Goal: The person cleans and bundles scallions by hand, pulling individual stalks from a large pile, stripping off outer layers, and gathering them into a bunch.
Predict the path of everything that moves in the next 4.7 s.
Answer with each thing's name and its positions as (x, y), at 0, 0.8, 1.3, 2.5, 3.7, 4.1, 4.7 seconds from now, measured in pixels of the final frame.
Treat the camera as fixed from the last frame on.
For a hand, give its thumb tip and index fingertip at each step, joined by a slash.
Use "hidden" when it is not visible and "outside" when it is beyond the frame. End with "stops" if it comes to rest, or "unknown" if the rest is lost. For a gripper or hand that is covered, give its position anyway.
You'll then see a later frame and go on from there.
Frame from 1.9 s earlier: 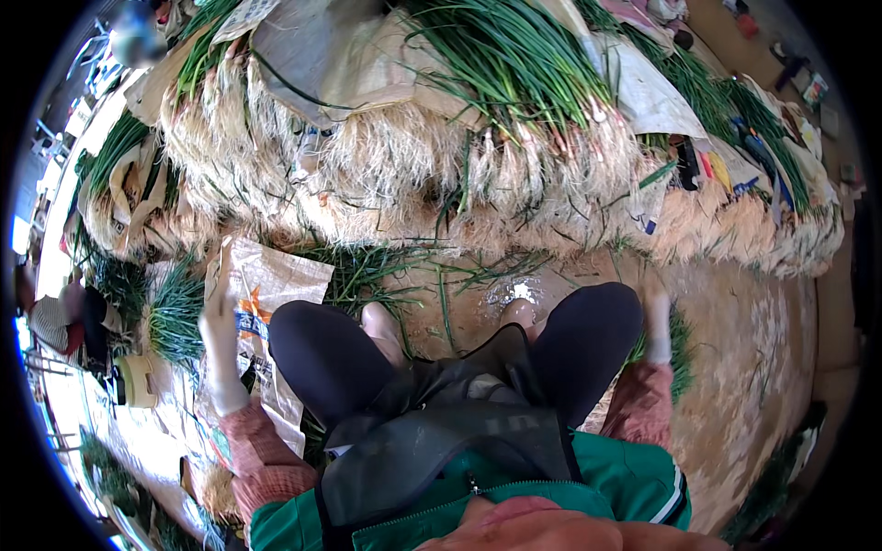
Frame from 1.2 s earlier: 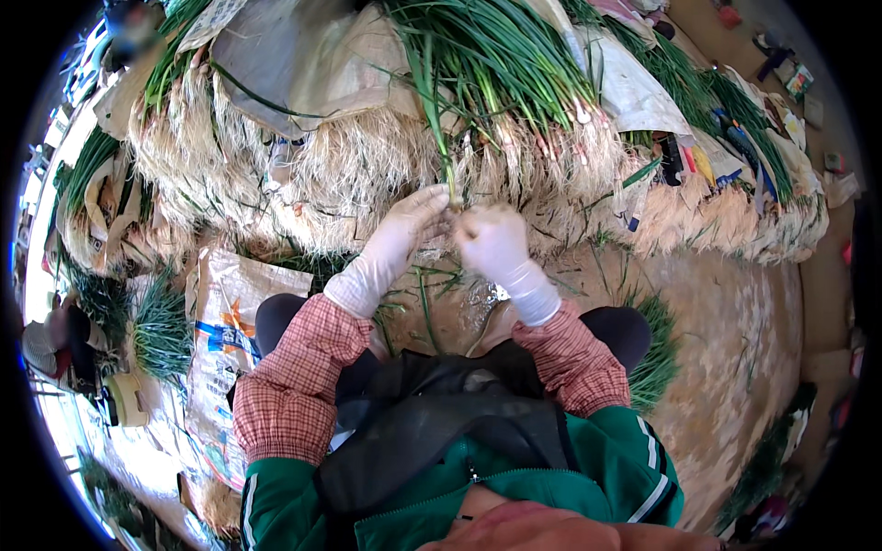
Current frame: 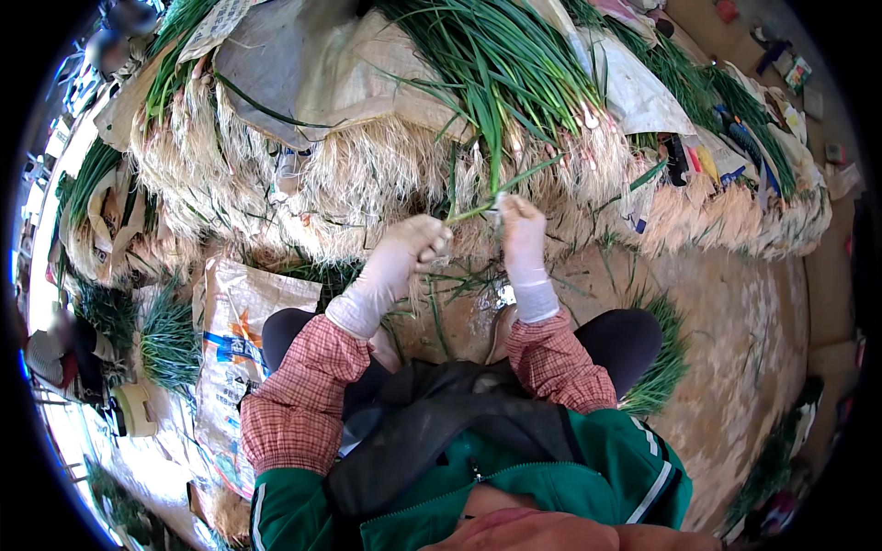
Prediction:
bunch of scallions: (495, 158) (385, 154) (390, 159) (400, 168) (431, 167) (383, 83) (471, 158)
left hand: (440, 222)/(447, 233) (369, 198)/(389, 178) (418, 194)/(431, 188) (415, 221)/(422, 223) (434, 217)/(448, 221) (420, 139)/(443, 133) (496, 193)/(505, 195)
right hand: (499, 197)/(490, 200) (483, 164)/(489, 165) (454, 193)/(462, 193) (428, 162)/(435, 166) (474, 177)/(464, 174) (668, 287)/(669, 279) (497, 229)/(501, 228)

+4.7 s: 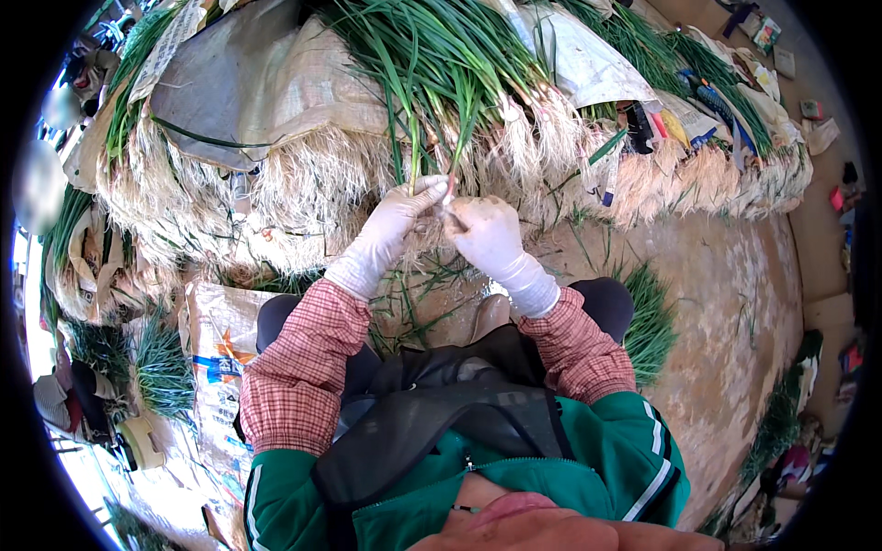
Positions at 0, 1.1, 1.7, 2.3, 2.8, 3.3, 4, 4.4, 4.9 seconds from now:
bunch of scallions: (415, 152) (357, 100) (371, 139) (404, 145) (362, 148) (342, 146) (372, 151) (350, 141) (386, 151)
left hand: (443, 184)/(454, 184) (365, 151)/(380, 126) (384, 170)/(403, 164) (427, 175)/(437, 184) (360, 170)/(369, 169) (337, 178)/(359, 174) (406, 199)/(408, 192) (385, 178)/(384, 173) (430, 184)/(433, 178)
right hand: (449, 219)/(453, 218) (697, 245)/(684, 232) (601, 153)/(592, 137) (432, 137)/(439, 139) (419, 129)/(399, 131) (411, 234)/(423, 240) (390, 159)/(391, 162) (408, 170)/(391, 181) (479, 119)/(485, 123)

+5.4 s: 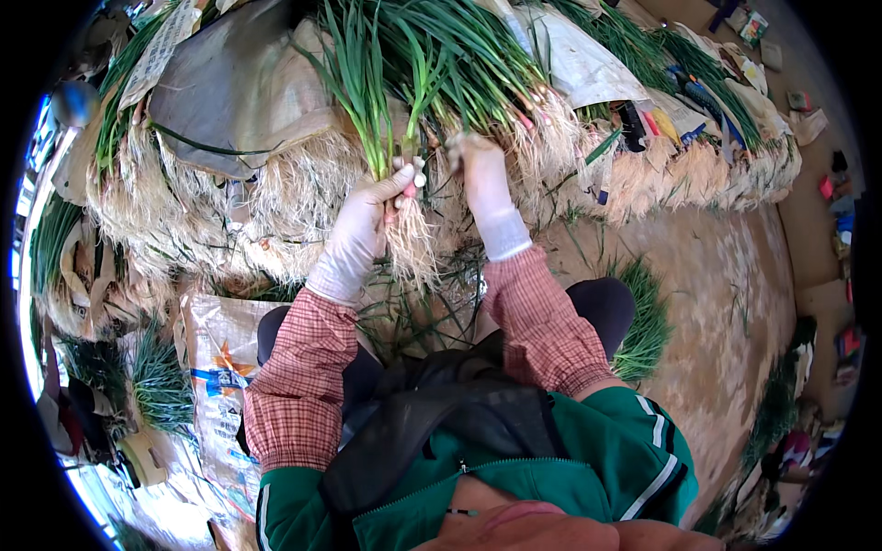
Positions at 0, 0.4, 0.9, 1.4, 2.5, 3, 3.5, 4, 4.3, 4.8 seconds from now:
bunch of scallions: (386, 145) (377, 153) (391, 159) (412, 152) (374, 152) (376, 153) (398, 156) (322, 139) (365, 145) (346, 149)
left hand: (410, 166)/(415, 165) (399, 186)/(407, 182) (416, 198)/(419, 196) (450, 186)/(455, 179) (416, 183)/(419, 172) (404, 198)/(409, 188) (432, 202)/(426, 204) (353, 155)/(357, 136) (405, 182)/(404, 182) (385, 185)/(380, 189)
right hand: (455, 145)/(449, 144) (443, 154)/(444, 134) (432, 136)/(424, 146) (466, 197)/(471, 194) (480, 168)/(486, 175) (447, 151)/(444, 147) (437, 180)/(439, 181) (435, 172)/(438, 166) (435, 181)/(445, 181) (406, 186)/(397, 195)

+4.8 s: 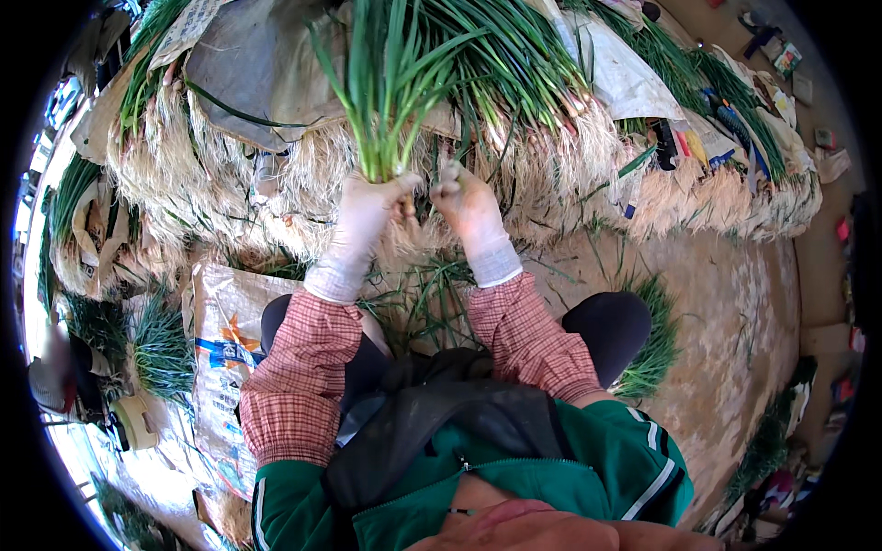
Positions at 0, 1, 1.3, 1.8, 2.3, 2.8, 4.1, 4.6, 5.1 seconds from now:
bunch of scallions: (382, 135) (393, 137) (391, 129) (386, 137) (407, 145) (394, 138) (340, 134) (375, 143) (375, 141)
left hand: (419, 176)/(412, 180) (432, 165)/(435, 164) (425, 169)/(423, 170) (417, 177)/(410, 175) (432, 198)/(429, 199) (409, 190)/(418, 184) (352, 158)/(364, 150) (404, 190)/(414, 186) (398, 180)/(405, 186)
right hand: (437, 179)/(428, 187) (474, 198)/(484, 190) (465, 222)/(475, 209) (433, 159)/(431, 159) (439, 159)/(429, 156) (446, 166)/(433, 178) (421, 174)/(407, 185) (424, 201)/(432, 211) (424, 175)/(412, 169)

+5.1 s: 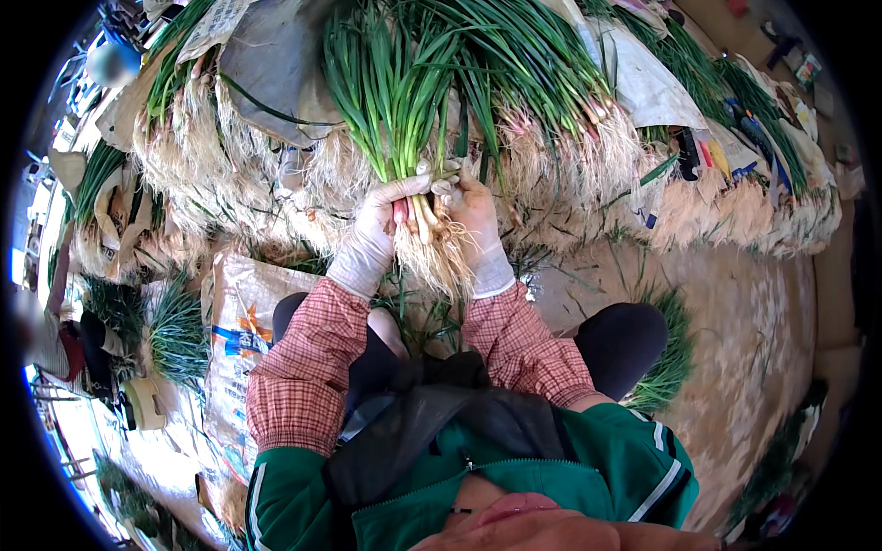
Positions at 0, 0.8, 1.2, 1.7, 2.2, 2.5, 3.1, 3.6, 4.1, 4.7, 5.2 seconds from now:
bunch of scallions: (397, 141) (407, 149) (387, 140) (391, 146) (403, 146) (403, 149) (403, 157) (375, 149) (406, 151) (396, 148) (415, 162)
left hand: (419, 179)/(426, 186) (438, 189)/(446, 191) (416, 175)/(425, 174) (417, 181)/(430, 182) (432, 195)/(430, 194) (422, 186)/(431, 181) (428, 191)/(441, 186) (387, 179)/(406, 163) (427, 184)/(439, 168) (422, 188)/(433, 177) (439, 205)/(449, 196)
right hand: (445, 175)/(434, 169) (441, 141)/(438, 143) (502, 123)/(493, 118) (508, 127)/(496, 131) (463, 99)/(463, 103) (475, 321)/(474, 309) (489, 211)/(484, 220) (440, 205)/(427, 206) (490, 178)/(490, 181) (445, 154)/(454, 153) (452, 168)/(449, 160)

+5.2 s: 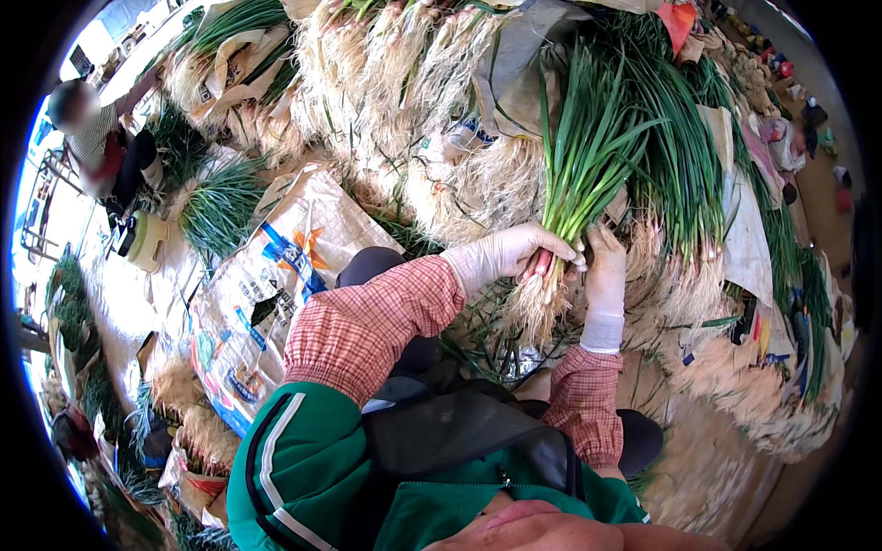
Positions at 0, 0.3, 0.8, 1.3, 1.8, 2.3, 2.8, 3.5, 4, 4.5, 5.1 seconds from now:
bunch of scallions: (572, 207) (582, 204) (588, 195) (594, 197) (587, 210) (568, 195) (579, 193) (585, 216) (570, 202) (555, 156) (558, 184)
thin single scallion: hidden hidden hidden hidden hidden hidden hidden (629, 234) (668, 276) (636, 458) hidden
left hand: (572, 253)/(580, 250) (589, 255)/(592, 253) (590, 244)/(585, 250) (597, 252)/(590, 260) (590, 256)/(595, 256) (570, 233)/(582, 227) (582, 229)/(599, 220) (585, 260)/(589, 262) (558, 234)/(575, 247) (547, 177)/(564, 176) (563, 219)/(577, 209)
right hand: (593, 229)/(590, 220) (604, 247)/(595, 244) (609, 238)/(593, 225) (613, 241)/(608, 230) (602, 258)/(589, 241) (580, 283)/(577, 273) (674, 279)/(679, 277) (612, 260)/(603, 252) (676, 264)/(662, 256) (652, 454)/(654, 457) (628, 228)/(636, 225)

